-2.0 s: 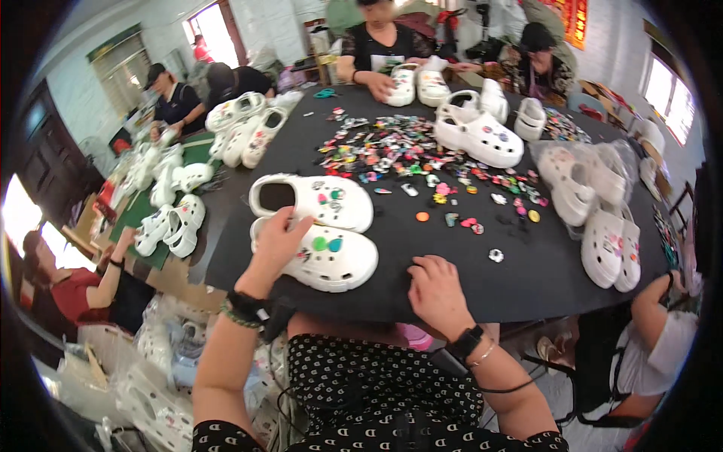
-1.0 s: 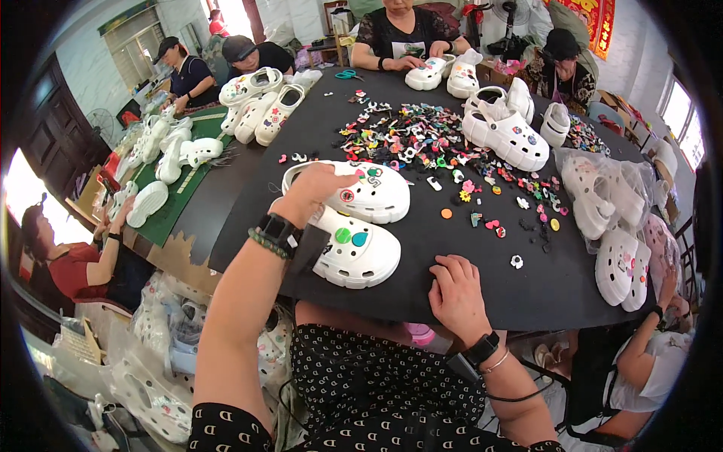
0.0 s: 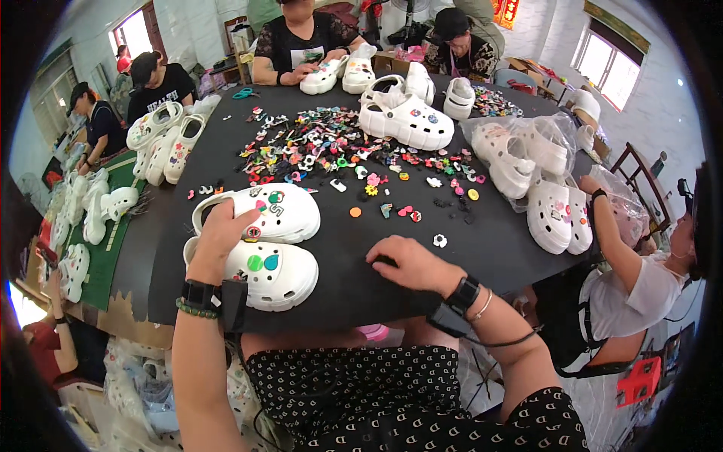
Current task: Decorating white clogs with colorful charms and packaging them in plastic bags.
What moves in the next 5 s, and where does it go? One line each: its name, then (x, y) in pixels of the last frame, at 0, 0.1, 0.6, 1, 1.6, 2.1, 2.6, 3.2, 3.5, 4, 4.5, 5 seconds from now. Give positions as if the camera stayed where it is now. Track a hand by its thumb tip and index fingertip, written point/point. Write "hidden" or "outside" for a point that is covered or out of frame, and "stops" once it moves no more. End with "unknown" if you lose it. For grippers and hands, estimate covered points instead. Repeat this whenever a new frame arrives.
left hand: (254, 213)/(252, 210) (254, 214)/(253, 211) (257, 214)/(252, 212) (259, 215)/(253, 214) (275, 206)/(261, 214) (264, 211)/(254, 214) stops
right hand: (379, 267)/(374, 259) (389, 242)/(386, 236) (395, 178)/(396, 170) (389, 167)/(395, 158) (418, 162)/(419, 155) (397, 167)/(406, 159) (396, 165)/(401, 157) (361, 179)/(375, 167) (373, 161)/(375, 157) (286, 219)/(284, 210) (280, 219)/(278, 213) (283, 217)/(267, 183)

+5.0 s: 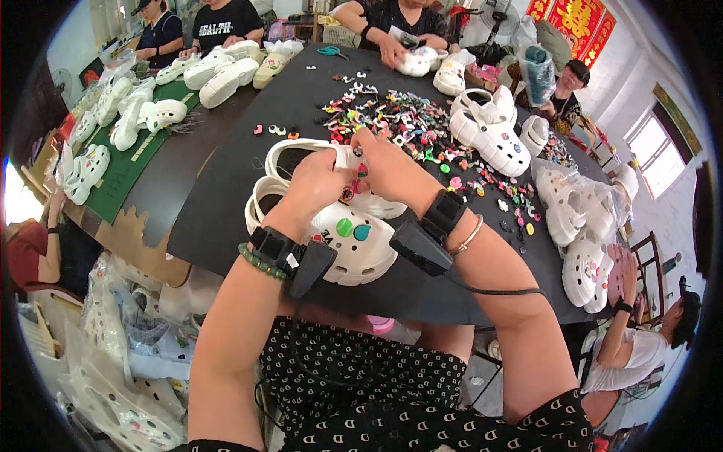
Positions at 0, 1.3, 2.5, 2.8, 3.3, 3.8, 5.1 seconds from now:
left hand: (351, 175)/(343, 172) (344, 184)/(337, 166) (346, 185)/(340, 168) (344, 179)/(336, 167) (335, 146)/(309, 146) (326, 192)/(291, 208) (311, 223)/(301, 228)
right hand: (363, 187)/(359, 147) (348, 189)/(356, 145) (350, 189)/(363, 150) (349, 184)/(361, 147) (400, 190)/(404, 166) (454, 212)/(454, 204) (455, 186)/(455, 182)

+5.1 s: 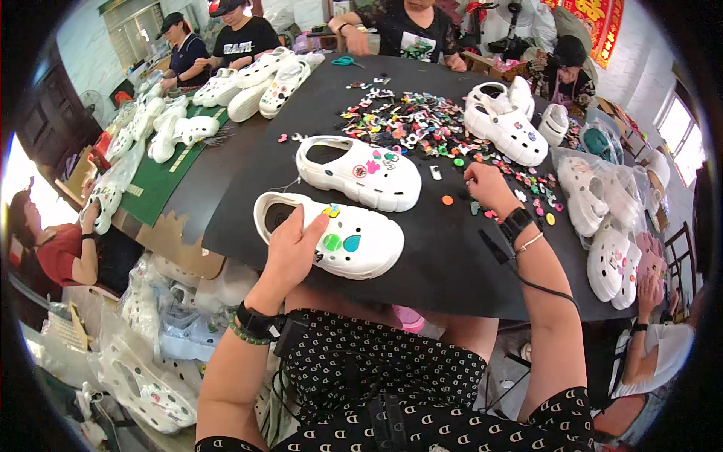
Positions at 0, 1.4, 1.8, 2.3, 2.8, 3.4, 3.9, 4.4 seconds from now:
left hand: (323, 217)/(317, 223) (326, 220)/(318, 227) (325, 223)/(320, 227) (339, 224)/(319, 228) (336, 239)/(322, 222) (331, 248)/(321, 226) (338, 247)/(332, 229) (335, 241)/(307, 225)
right hand: (472, 181)/(471, 178) (370, 227)/(365, 218) (350, 229)/(348, 222) (354, 214)/(340, 190) (343, 239)/(338, 197) (339, 248)/(330, 202) (341, 249)/(334, 200) (348, 238)/(346, 228)

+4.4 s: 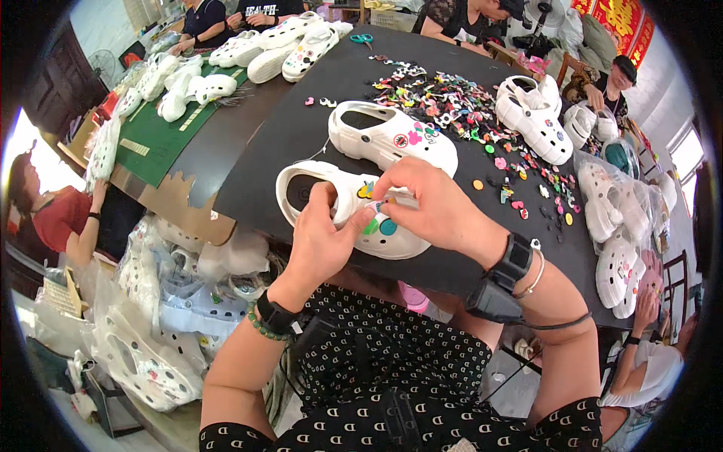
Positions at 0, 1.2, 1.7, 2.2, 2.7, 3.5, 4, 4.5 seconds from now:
white clog with green, teal and yellow charms: (355, 209) (356, 212) (351, 214) (353, 216) (355, 216) (359, 210) (370, 189) (379, 182)
left hand: (370, 211)/(338, 192) (364, 198)/(363, 195) (358, 204)/(369, 200) (369, 227)/(373, 207) (367, 233)/(368, 212) (365, 221)/(354, 200) (375, 168)/(356, 121) (390, 152)/(383, 135)
right hand: (386, 210)/(384, 199) (394, 220)/(395, 214) (376, 218)/(382, 216) (376, 220)/(375, 173) (377, 227)/(372, 190) (381, 211)/(386, 166) (474, 241)/(481, 222) (476, 248)/(478, 236)

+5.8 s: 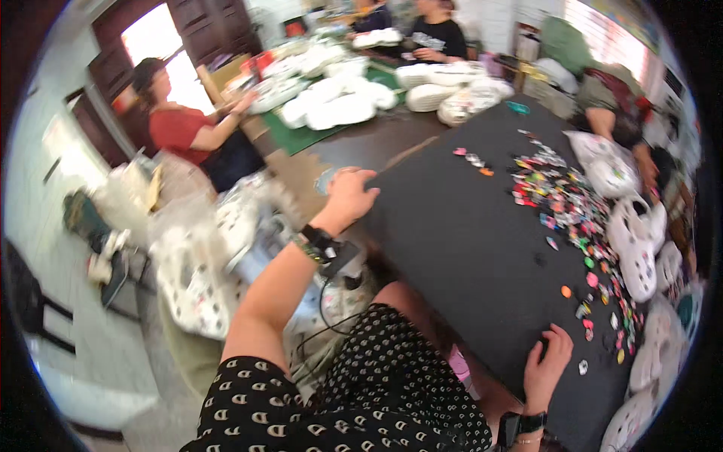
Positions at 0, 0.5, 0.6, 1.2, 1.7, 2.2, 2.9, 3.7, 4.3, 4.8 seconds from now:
white clog with blue and orange charms: hidden hidden hidden hidden hidden hidden (239, 266) (332, 346) (343, 359) (511, 250)
white clog with red and green charms: hidden hidden hidden hidden hidden hidden (288, 275) (309, 304) (321, 304) (541, 202)
translucent plastic bag with printed logo: (190, 266) (187, 278) (197, 270) (210, 255) (220, 245) (237, 252) (267, 270) (323, 327) (336, 328) (531, 237)
bagged pair of white clogs: hidden hidden hidden hidden hidden (196, 286) (199, 321) (227, 332) (229, 335) (251, 333)
left hand: (370, 191)/(367, 173) (206, 218)/(186, 202) (210, 221)/(196, 208) (355, 164)/(346, 155) (179, 204)/(174, 202) (213, 240)/(208, 238) (276, 343)/(272, 340) (308, 352)/(306, 344) (273, 338)/(276, 331) (337, 353)/(340, 329)
right hand: (540, 347)/(547, 336) (542, 344)/(547, 332) (542, 344)/(547, 334) (529, 345)/(539, 334) (536, 346)/(544, 334) (539, 345)/(545, 333) (542, 342)/(547, 331) (426, 361)/(435, 336) (384, 307)/(392, 317) (641, 276)/(635, 263)

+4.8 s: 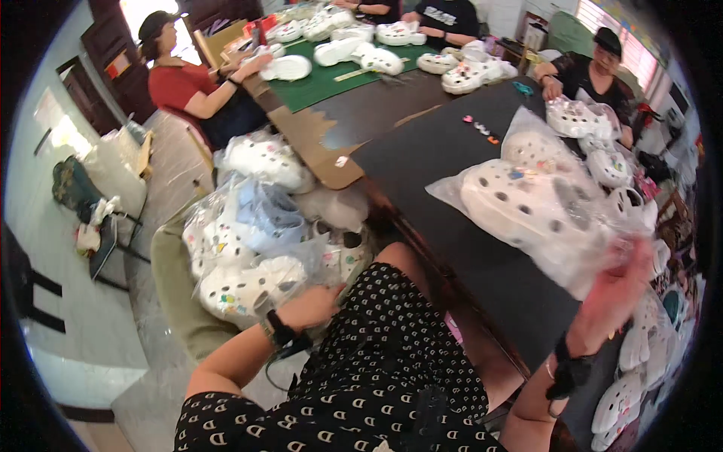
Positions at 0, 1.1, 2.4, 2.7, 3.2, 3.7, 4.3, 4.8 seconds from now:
white clog with blue and orange charms: (525, 209) (508, 228) (520, 251) stops
white clog with red and green charms: (554, 169) (558, 215) (576, 219) (570, 243) (566, 251) stops
translucent plastic bag with printed logo: (540, 203) (522, 225) (339, 135) (323, 144) (346, 226) (356, 256) (450, 243) (449, 235)
left hand: (340, 311)/(344, 285) (428, 296)/(439, 283) (230, 106)/(238, 102) (204, 123)/(207, 112) (261, 191)/(267, 151) (304, 189)/(340, 177) (424, 286)/(448, 268) (427, 243)/(440, 233)
right hand: (641, 248)/(636, 236) (536, 239)/(557, 237) (560, 278)/(572, 276) (551, 277)/(566, 268) (398, 320)/(410, 248) (374, 331)/(370, 273) (441, 286)/(457, 251) (441, 320)/(444, 289)

